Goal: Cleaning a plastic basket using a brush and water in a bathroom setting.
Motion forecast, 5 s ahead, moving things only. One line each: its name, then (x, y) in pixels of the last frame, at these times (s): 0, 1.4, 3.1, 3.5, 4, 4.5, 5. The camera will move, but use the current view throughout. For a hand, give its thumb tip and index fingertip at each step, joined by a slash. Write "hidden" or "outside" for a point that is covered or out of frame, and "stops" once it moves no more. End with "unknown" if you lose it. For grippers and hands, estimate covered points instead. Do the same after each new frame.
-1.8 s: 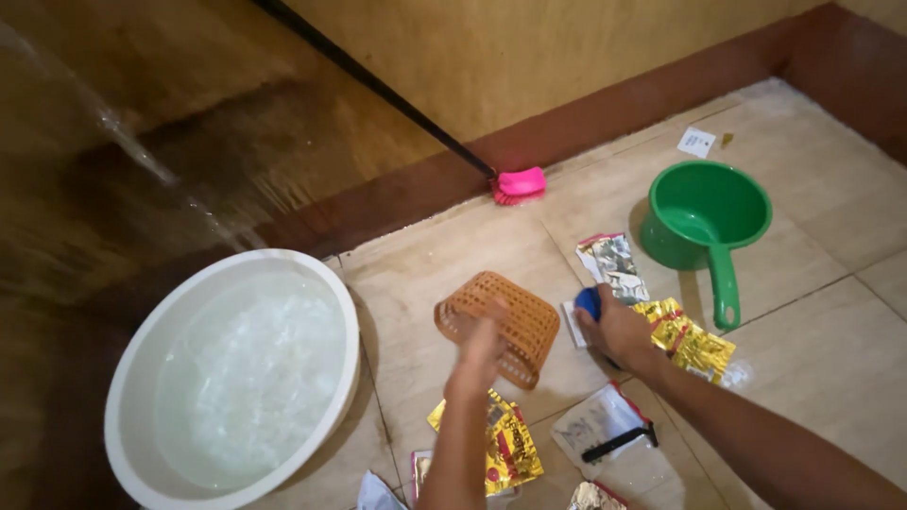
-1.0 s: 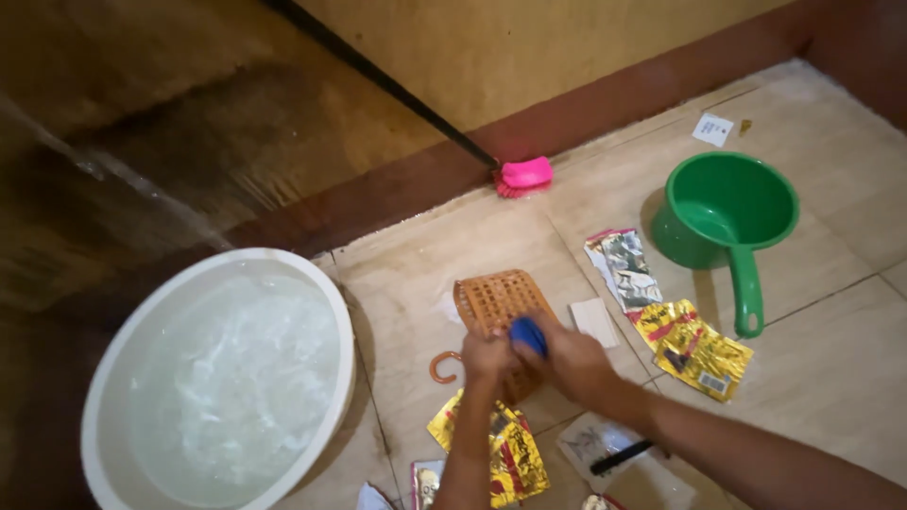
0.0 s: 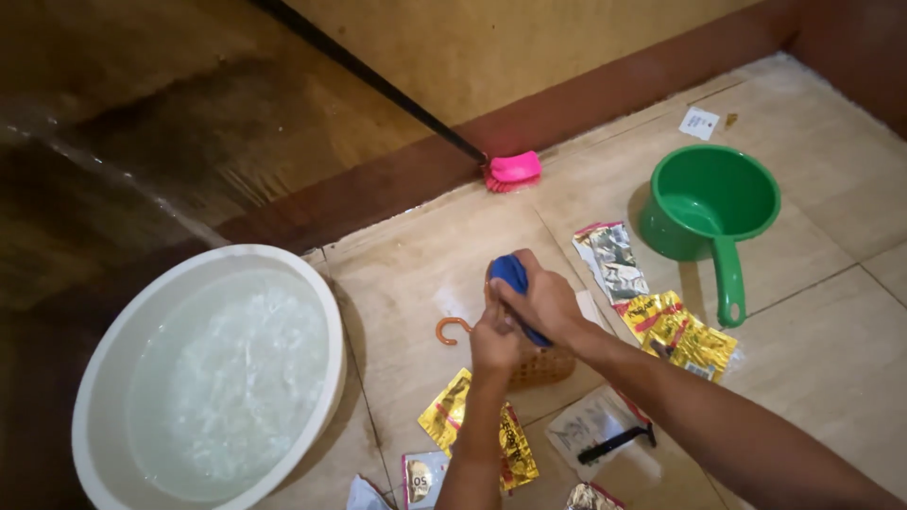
orange plastic basket with hook: (530, 340) (484, 321) (442, 291) (385, 330) stops
blue scrub brush: (517, 295) (510, 288) (560, 286) (527, 309) (520, 290) (513, 271) (524, 276)
left hand: (507, 321)/(502, 298) (431, 296)/(442, 302) (421, 291)/(424, 288) (315, 156)/(306, 148) outside outside outside
right hand: (499, 282)/(519, 258) (506, 287)/(515, 246) (539, 297)/(552, 264) (520, 318)/(527, 294) unknown

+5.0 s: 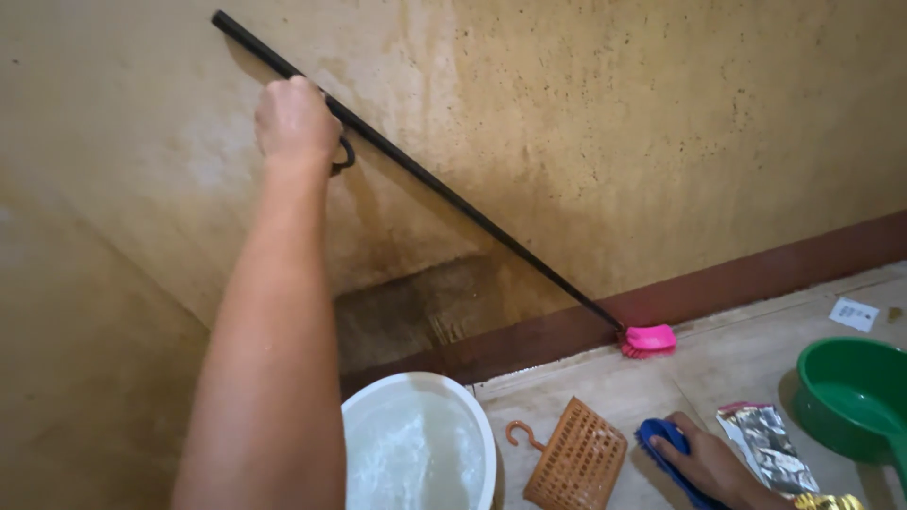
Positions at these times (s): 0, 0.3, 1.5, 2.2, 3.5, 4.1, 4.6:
orange plastic basket with hook: (577, 458) (577, 458) (577, 458) outside (662, 507) outside (635, 453)
blue scrub brush: (672, 453) (680, 472) outside (671, 484) (678, 479) (646, 456) (740, 462)
left hand: (322, 107)/(316, 102) (322, 104)/(325, 94) (468, 250)/(459, 205) outside/(634, 504) outside outside outside
right hand: (655, 442)/(664, 429) (659, 448)/(670, 435) outside/(736, 487) (653, 492)/(661, 451) (659, 491)/(664, 461) (635, 489)/(631, 456) (719, 452)/(743, 434)

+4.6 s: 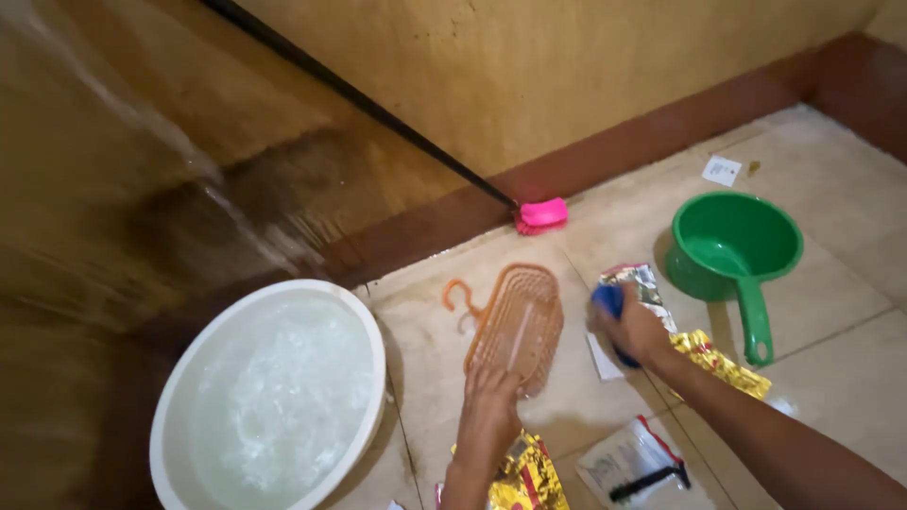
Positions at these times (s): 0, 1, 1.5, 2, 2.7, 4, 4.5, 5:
orange plastic basket with hook: (517, 330) (526, 337) (526, 337) (526, 337) (526, 337) (531, 356) (526, 354) (536, 346)
blue scrub brush: (612, 316) hidden hidden hidden (635, 350) (582, 307) (541, 310) (539, 320)
left hand: (510, 399)/(519, 390) outside outside outside (530, 371)/(516, 339) (503, 370)/(486, 350) (526, 381)/(500, 345) (514, 371)/(499, 337)

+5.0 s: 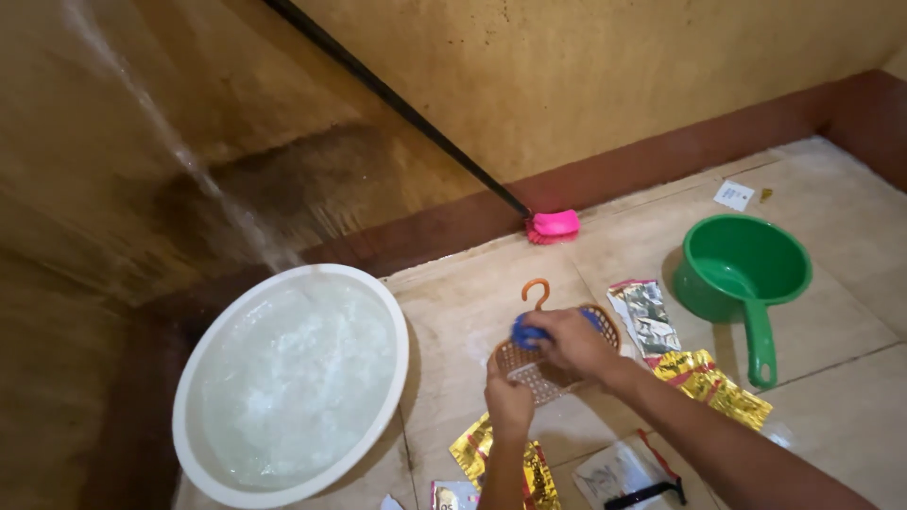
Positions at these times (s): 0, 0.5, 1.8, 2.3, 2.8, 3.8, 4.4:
orange plastic basket with hook: (556, 357) (575, 356) (540, 372) (497, 365) (505, 369) (544, 367) (498, 374)
blue scrub brush: (547, 329) (520, 351) (579, 308) (555, 333) (545, 345) (614, 364) (627, 341)
left hand: (517, 377)/(505, 343) (518, 366)/(519, 362) (524, 361)/(496, 343) (508, 352)/(507, 363) (526, 361)/(523, 357) (549, 371)/(543, 371) (479, 358)/(478, 359)
right hand: (529, 347)/(520, 330) (515, 365)/(516, 344) (587, 307)/(579, 264) (521, 376)/(523, 371) (538, 382)/(535, 352) (569, 396)/(575, 389) (629, 366)/(648, 323)

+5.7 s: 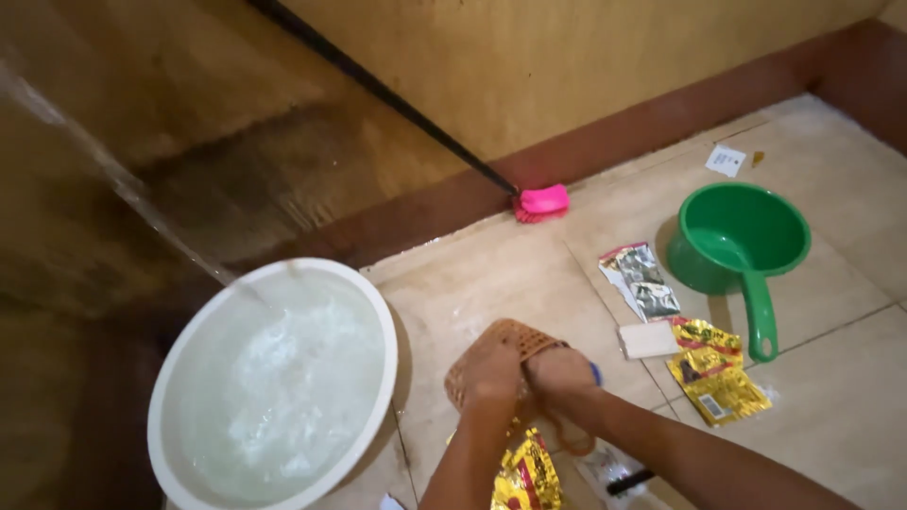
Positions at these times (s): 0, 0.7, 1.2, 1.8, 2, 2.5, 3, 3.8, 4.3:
orange plastic basket with hook: (505, 368) (511, 370) (496, 362) (466, 410) (466, 410) (466, 410) (478, 377) (502, 318) (493, 338)
blue scrub brush: (591, 374) (594, 371) (662, 489) stops
green plastic water dipper: (740, 239) (740, 239) (740, 239) (549, 165) (353, 280) (287, 369) (445, 247) (507, 157) (251, 305)
left hand: (510, 348)/(506, 342) (516, 348)/(507, 335) (479, 349)/(470, 332) (444, 328)/(431, 319) (385, 351)/(377, 354) (306, 392)/(285, 396) (532, 394)/(522, 372) (515, 250)/(507, 238) (485, 308)/(486, 295)
right hand: (532, 377)/(538, 371) (592, 369)/(602, 364) (754, 273)/(786, 290) (613, 246)/(623, 224) (448, 348)/(441, 318) (346, 377)/(360, 381) (519, 278)/(551, 250) (622, 228)/(640, 189) (437, 334)/(378, 307)

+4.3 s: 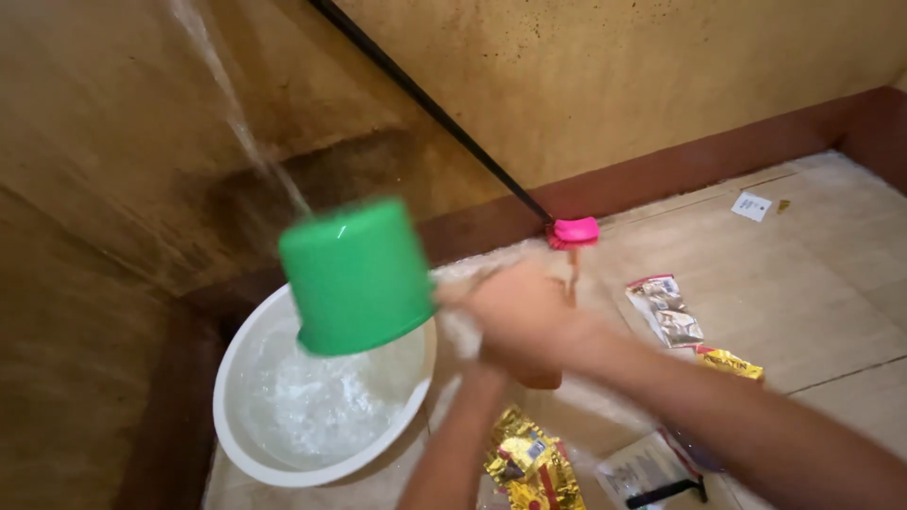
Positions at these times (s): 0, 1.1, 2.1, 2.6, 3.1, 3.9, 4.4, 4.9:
orange plastic basket with hook: (536, 340) (556, 334) (570, 360) (588, 385) (585, 374) (571, 392) (594, 382) (596, 371)
blue scrub brush: (694, 448) (694, 448) (694, 448) (711, 396) (673, 328) (615, 345) (641, 373) (654, 360)
green plastic water dipper: (357, 276) (436, 265) (430, 247) (329, 334) (368, 287) stops
left hand: (528, 317)/(528, 307) (439, 320)/(492, 327) (418, 294)/(423, 300) (361, 348)/(323, 364) (609, 385)/(548, 360) (544, 323)/(541, 314) (601, 334)/(607, 333) (607, 336)/(613, 333)
right hand: (494, 322)/(445, 296) (482, 315)/(471, 340) (563, 282)/(570, 281) (694, 402)/(704, 403) (658, 342)/(681, 343) (623, 395)/(601, 365) (584, 387)/(577, 370) (592, 390)/(595, 372)

